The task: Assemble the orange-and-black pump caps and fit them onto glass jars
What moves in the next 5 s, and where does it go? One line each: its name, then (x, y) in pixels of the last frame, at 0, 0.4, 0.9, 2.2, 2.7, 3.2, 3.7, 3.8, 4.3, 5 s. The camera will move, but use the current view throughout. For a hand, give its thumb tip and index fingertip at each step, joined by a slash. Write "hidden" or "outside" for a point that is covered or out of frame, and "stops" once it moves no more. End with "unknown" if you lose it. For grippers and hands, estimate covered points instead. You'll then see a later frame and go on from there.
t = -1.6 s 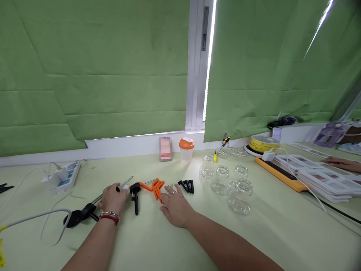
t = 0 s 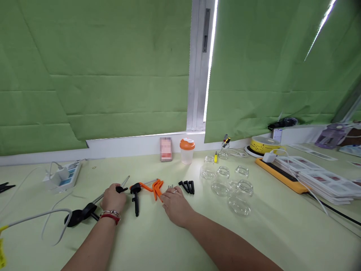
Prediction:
black pump cap with metal tube: (120, 189) (120, 189) (121, 189) (146, 187) (156, 196) (155, 195) (154, 193) (155, 193) (156, 196) (159, 199)
orange plastic lever: (160, 190) (160, 190) (164, 188) (160, 191) (161, 192) (161, 192) (167, 189) (170, 187) (168, 194) (181, 181)
left hand: (122, 193)/(120, 186) (122, 193)/(121, 186) (123, 192)/(120, 186) (146, 192)/(150, 182) (157, 200)/(162, 196) (156, 198)/(160, 194) (155, 197)/(159, 190) (156, 197)/(160, 191) (156, 198)/(163, 191) (153, 200)/(167, 194)
right hand: (165, 205)/(162, 203) (164, 205)/(157, 201) (165, 206)/(160, 202) (166, 206)/(163, 203) (167, 205)/(164, 205) (168, 201)/(167, 205) (177, 191)/(177, 192) (178, 190)/(179, 189) (173, 196)/(173, 194) (182, 181)/(179, 183)

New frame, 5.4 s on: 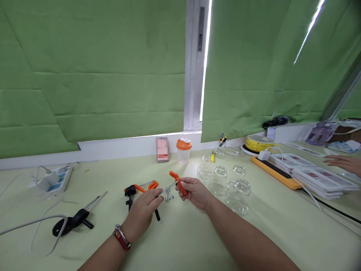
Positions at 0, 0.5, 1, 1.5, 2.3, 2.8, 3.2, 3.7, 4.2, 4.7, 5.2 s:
black pump cap with metal tube: (156, 203) (157, 201) (159, 202) (160, 202) (159, 201) (162, 204) (163, 206) (163, 208) (163, 212) (152, 199) (151, 199)
orange plastic lever: (179, 182) (172, 187) (172, 193) (172, 194) (169, 193) (168, 198) (167, 201) (165, 205) (167, 207) (159, 193) (158, 192)
left hand: (149, 203)/(164, 200) (147, 206)/(163, 191) (145, 209)/(163, 190) (156, 215)/(165, 190) (165, 206)/(165, 193) (168, 211)/(168, 198) (171, 215)/(170, 200) (171, 219)/(171, 201) (161, 202)/(170, 198) (149, 188)/(158, 188) (148, 188)/(156, 188)
right hand: (180, 182)/(176, 182) (179, 194)/(174, 186) (176, 199)/(172, 200) (176, 198)/(175, 205) (176, 197)/(175, 192) (175, 203)/(176, 197) (175, 208)/(175, 200) (173, 212)/(174, 205) (172, 214)/(174, 206) (174, 196)/(173, 197) (174, 208)/(167, 206)

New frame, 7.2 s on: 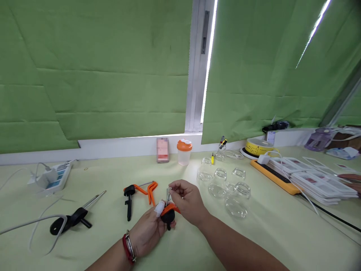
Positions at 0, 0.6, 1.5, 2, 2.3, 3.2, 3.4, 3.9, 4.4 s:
black pump cap with metal tube: (168, 215) (169, 216) (168, 217) (168, 218) (168, 214) (169, 205) (170, 205) (165, 204) (157, 198)
orange plastic lever: (171, 207) (168, 211) (166, 211) (164, 212) hidden hidden hidden (168, 195) (159, 189)
silver metal pin: (169, 196) (167, 202) (165, 207) hidden hidden hidden hidden hidden hidden
left hand: (165, 200)/(172, 209) (165, 200)/(174, 210) (163, 198)/(174, 209) (163, 198)/(173, 208) (166, 204)/(175, 202) (176, 225)/(180, 213) (175, 223)/(179, 213) (169, 207)/(171, 203) (161, 197)/(163, 195)
right hand: (170, 192)/(168, 189) (168, 198)/(165, 196) (169, 205)/(163, 211) (168, 211)/(164, 214) (170, 224)/(165, 213) (171, 225)/(162, 222) (169, 224)/(163, 221) (189, 183)/(191, 183) (194, 187)/(192, 184)

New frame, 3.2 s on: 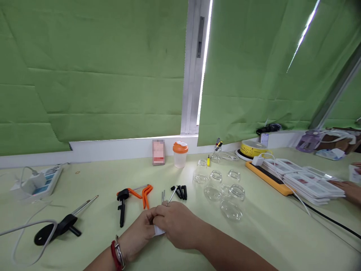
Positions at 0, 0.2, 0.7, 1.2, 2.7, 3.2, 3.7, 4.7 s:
black pump cap with metal tube: (164, 209) (164, 209) (159, 209) (152, 202) (148, 205) (147, 205) (146, 205) (145, 202)
orange plastic lever: hidden hidden (163, 199) (153, 193) (153, 191) stops
black plastic nozzle: (185, 192) (185, 192) (185, 191) (187, 189) (170, 207) (169, 209) (168, 209) (163, 210)
left hand: (171, 231)/(175, 218) (170, 228)/(173, 218) (164, 212)/(166, 208) (156, 201)/(158, 199) (160, 212)/(156, 198) (158, 210)/(154, 198) (158, 210)/(154, 198) (154, 210)/(145, 188)
right hand: (165, 230)/(157, 227) (163, 229)/(157, 226) (185, 186)/(187, 186) (190, 191)/(188, 187) (170, 210)/(164, 209) (168, 212)/(162, 213) (168, 212)/(161, 212) (163, 214)/(154, 213)

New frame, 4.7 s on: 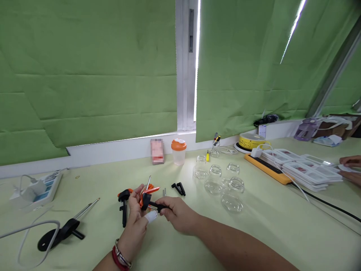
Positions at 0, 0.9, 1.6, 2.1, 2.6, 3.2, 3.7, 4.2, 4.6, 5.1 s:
black pump cap with metal tube: (146, 201) (150, 197) (151, 202) (155, 205) (158, 210) (159, 209) (158, 220) (160, 237) stops
orange plastic lever: (150, 191) hidden hidden hidden hidden hidden hidden (142, 251) stops
black plastic nozzle: (162, 208) (163, 220) (163, 222) (165, 230) (164, 231) (165, 231) (162, 231) (153, 225) stops
left hand: (155, 208)/(144, 187) (164, 225)/(152, 186) (166, 224)/(157, 188) (167, 236)/(163, 192) (165, 236)/(164, 197) (165, 234)/(163, 195) (164, 238)/(162, 200) (156, 219)/(169, 216) (154, 213)/(168, 217) (155, 217)/(169, 217)
right hand: (164, 211)/(155, 211) (158, 211)/(152, 211) (159, 215)/(150, 214) (153, 220)/(156, 223) (154, 217)/(158, 219) (156, 212)/(161, 218) (173, 193)/(171, 198) (173, 200)/(169, 202) (172, 201)/(170, 203) (173, 209)/(174, 209)

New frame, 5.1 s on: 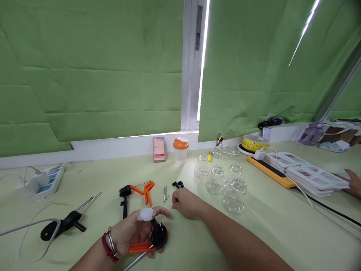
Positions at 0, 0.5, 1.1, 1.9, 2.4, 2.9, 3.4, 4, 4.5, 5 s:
black pump cap with metal tube: (159, 236) (159, 236) (159, 236) (159, 238) (168, 231) stops
orange plastic lever: (141, 247) (141, 247) (141, 248) (142, 249) (151, 239) stops
left hand: (156, 214)/(170, 215) (156, 210)/(170, 220) (156, 213)/(168, 219) (158, 219)/(168, 218) (171, 214)/(176, 221) (170, 218)/(175, 219) stops
right hand: (174, 207)/(174, 207) (164, 219)/(162, 217) (161, 223)/(158, 219) (161, 238)/(161, 226) (169, 237)/(170, 221) (170, 235)/(173, 224) (171, 233)/(171, 224) (169, 231)/(167, 225) (169, 234)/(168, 226) (171, 230)/(168, 225)

